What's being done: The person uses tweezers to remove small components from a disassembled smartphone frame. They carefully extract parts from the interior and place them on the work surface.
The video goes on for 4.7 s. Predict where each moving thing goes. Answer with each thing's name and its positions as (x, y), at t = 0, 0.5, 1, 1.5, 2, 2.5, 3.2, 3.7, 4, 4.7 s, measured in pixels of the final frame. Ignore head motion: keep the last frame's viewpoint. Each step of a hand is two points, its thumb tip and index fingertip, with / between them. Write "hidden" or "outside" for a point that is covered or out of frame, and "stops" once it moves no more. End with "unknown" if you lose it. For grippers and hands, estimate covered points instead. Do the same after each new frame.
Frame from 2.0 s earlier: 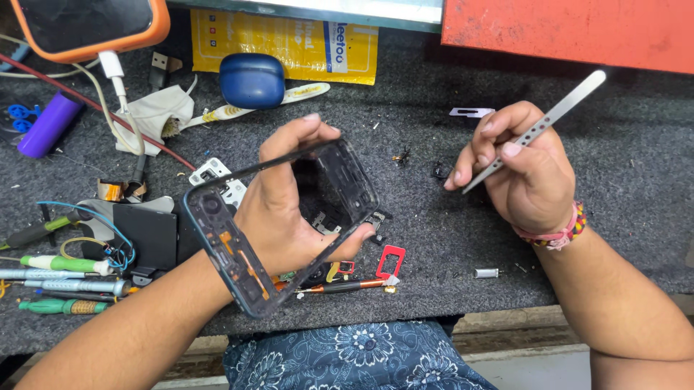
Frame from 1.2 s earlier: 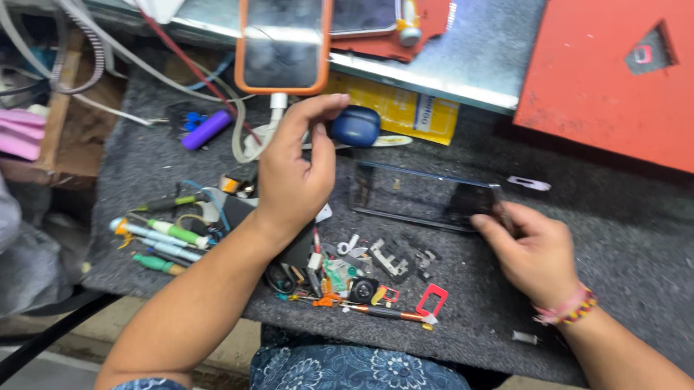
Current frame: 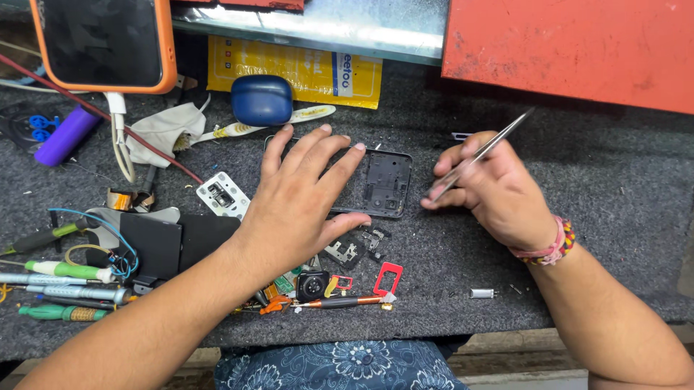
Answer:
black smartphone frame: (342, 180) (333, 182) (333, 182) (333, 182) (336, 181) (338, 184) (356, 222) (358, 229) (354, 227) (337, 196)
metal tweezers: (480, 155) (467, 172) (461, 229) (459, 239) (452, 195) (465, 179) (464, 173) (458, 191) (452, 186) (454, 184)
left hand: (368, 226)/(360, 149) (370, 222)/(365, 152) (382, 232)/(389, 215) (360, 219)/(362, 214) (351, 224)/(337, 135) (328, 228)/(319, 124) (381, 246)/(376, 148) (378, 252)/(381, 158) (373, 247)/(383, 165) (358, 228)/(367, 151)
right hand: (470, 169)/(465, 154) (437, 195)/(445, 174) (419, 237)/(430, 222) (424, 240)/(434, 236) (425, 203)/(431, 195) (437, 191)/(445, 180) (441, 189)/(448, 173) (428, 200)/(439, 189) stops

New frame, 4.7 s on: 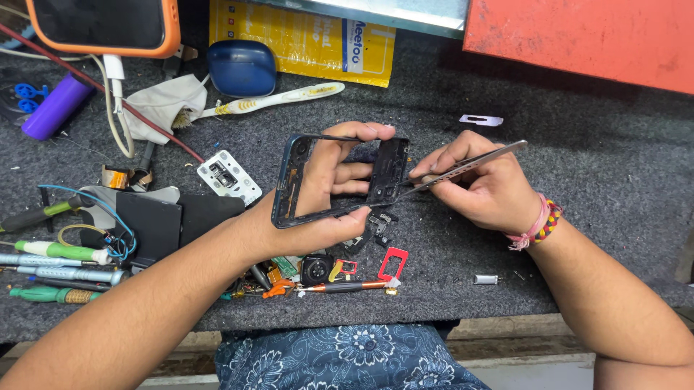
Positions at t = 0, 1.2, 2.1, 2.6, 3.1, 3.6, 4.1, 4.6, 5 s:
black smartphone frame: (340, 179) (346, 192) (351, 190) (330, 188) (328, 194) (329, 196) (324, 180) (323, 181) (327, 187)
metal tweezers: (461, 169) (451, 162) (445, 175) (432, 199) (456, 177) (449, 180) (458, 172) (452, 184) (462, 187)
left hand: (362, 213)/(374, 131) (372, 229)/(375, 114) (376, 244)/(400, 140) (376, 241)/(390, 153) (372, 229)/(386, 147) (369, 227)/(385, 151) (370, 231)/(383, 144) stops
right hand: (434, 183)/(445, 170) (437, 189)/(433, 170) (429, 190)/(433, 182) (421, 220)/(424, 208) (435, 196)/(443, 179) (432, 194)/(435, 184) (439, 187)/(444, 178) (431, 200)/(438, 192) (435, 202)/(444, 191)

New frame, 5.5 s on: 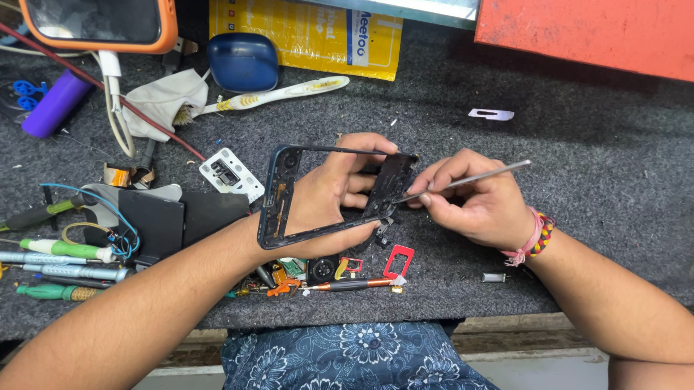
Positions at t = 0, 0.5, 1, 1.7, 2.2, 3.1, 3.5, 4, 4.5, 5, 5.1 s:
black smartphone frame: (334, 194) (332, 189) (332, 195) (334, 208) (346, 227) (332, 199) (338, 199) (349, 208) (347, 206) (336, 200) (334, 200)
metal tweezers: (461, 182) (453, 167) (454, 169) (413, 227) (410, 212) (468, 179) (468, 170) (475, 161) (478, 200) (457, 208) (457, 207)
left hand: (373, 227)/(390, 148) (374, 228)/(390, 146) (375, 220)/(387, 143) (381, 221)/(382, 149) (378, 227)/(379, 166) (383, 200)/(379, 129) (384, 201)/(388, 135) (389, 218)/(389, 135) (388, 213)/(389, 136) (389, 216)/(384, 136) (388, 212)/(378, 132)
right hand: (429, 199)/(440, 188) (428, 185)/(435, 175) (432, 193)/(439, 181) (399, 212)/(395, 194) (406, 219)/(406, 203) (432, 195)/(460, 192) (438, 186)/(452, 183) (458, 168)/(454, 185) (432, 202)/(453, 199) (419, 208)/(435, 207) (418, 206)/(434, 206)

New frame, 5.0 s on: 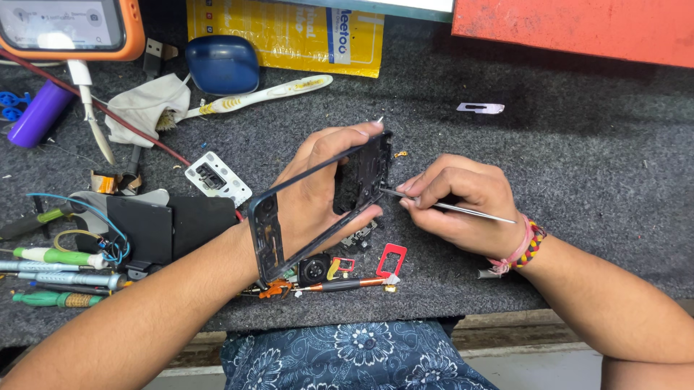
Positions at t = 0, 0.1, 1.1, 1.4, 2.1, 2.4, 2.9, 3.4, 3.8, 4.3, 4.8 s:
metal tweezers: (448, 207) (447, 206) (443, 211) (437, 211) (443, 211) (443, 209) (429, 220) (436, 220) stops
left hand: (379, 217)/(368, 137) (378, 213)/(362, 133) (376, 205)/(350, 130) (378, 205)/(349, 130) (377, 208)/(349, 130) (375, 206)/(349, 130) (373, 201)/(348, 126) (376, 207)/(349, 132) stops
right hand: (409, 208)/(425, 207) (408, 206)/(424, 205) (402, 207)/(423, 207) (400, 203)/(419, 206) (403, 206)/(423, 208) (404, 206)/(421, 207) (397, 213)/(409, 215) (398, 210)/(419, 213) stops

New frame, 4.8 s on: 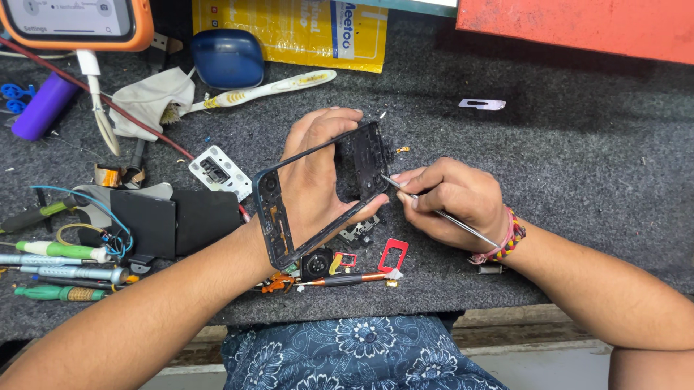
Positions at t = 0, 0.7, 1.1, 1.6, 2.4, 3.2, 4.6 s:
black smartphone frame: (323, 192) (321, 191) (321, 192) (321, 189) (318, 182) (391, 132) (373, 136)
metal tweezers: (440, 212) (442, 208) (446, 206) (438, 206) (457, 201) (518, 169) (475, 213)
left hand: (380, 201)/(352, 122) (379, 201)/(358, 124) (381, 207)/(365, 122) (379, 204)/(361, 119) (383, 200)/(358, 118) (360, 194)/(343, 106) (393, 237)/(402, 203)
right hand: (403, 203)/(423, 206) (404, 197)/(423, 200) (402, 196)/(420, 197) (399, 198)/(415, 196) (412, 178)/(431, 179) (468, 132)/(498, 115) (437, 227)/(454, 213)

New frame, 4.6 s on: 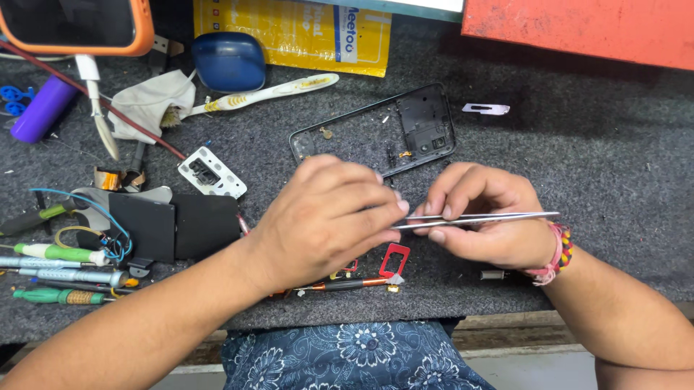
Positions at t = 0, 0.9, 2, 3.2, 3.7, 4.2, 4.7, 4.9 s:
black smartphone frame: (373, 136) (373, 136) (373, 136) (397, 148) (399, 149) (403, 149) stops
metal tweezers: (475, 219) (485, 194) (467, 197) (414, 213) (416, 215) (410, 215) (405, 220) (409, 223)
left hand: (391, 244)/(400, 209) (296, 126)/(278, 116) (264, 130)/(286, 102) (352, 205)/(357, 113) stops
right hand: (436, 233)/(453, 219) (449, 199)/(467, 198) (438, 202)/(450, 201) (390, 214)/(400, 208) (389, 216)/(405, 212) (386, 218)/(402, 217) (380, 221)/(391, 218) (384, 224)/(397, 220)

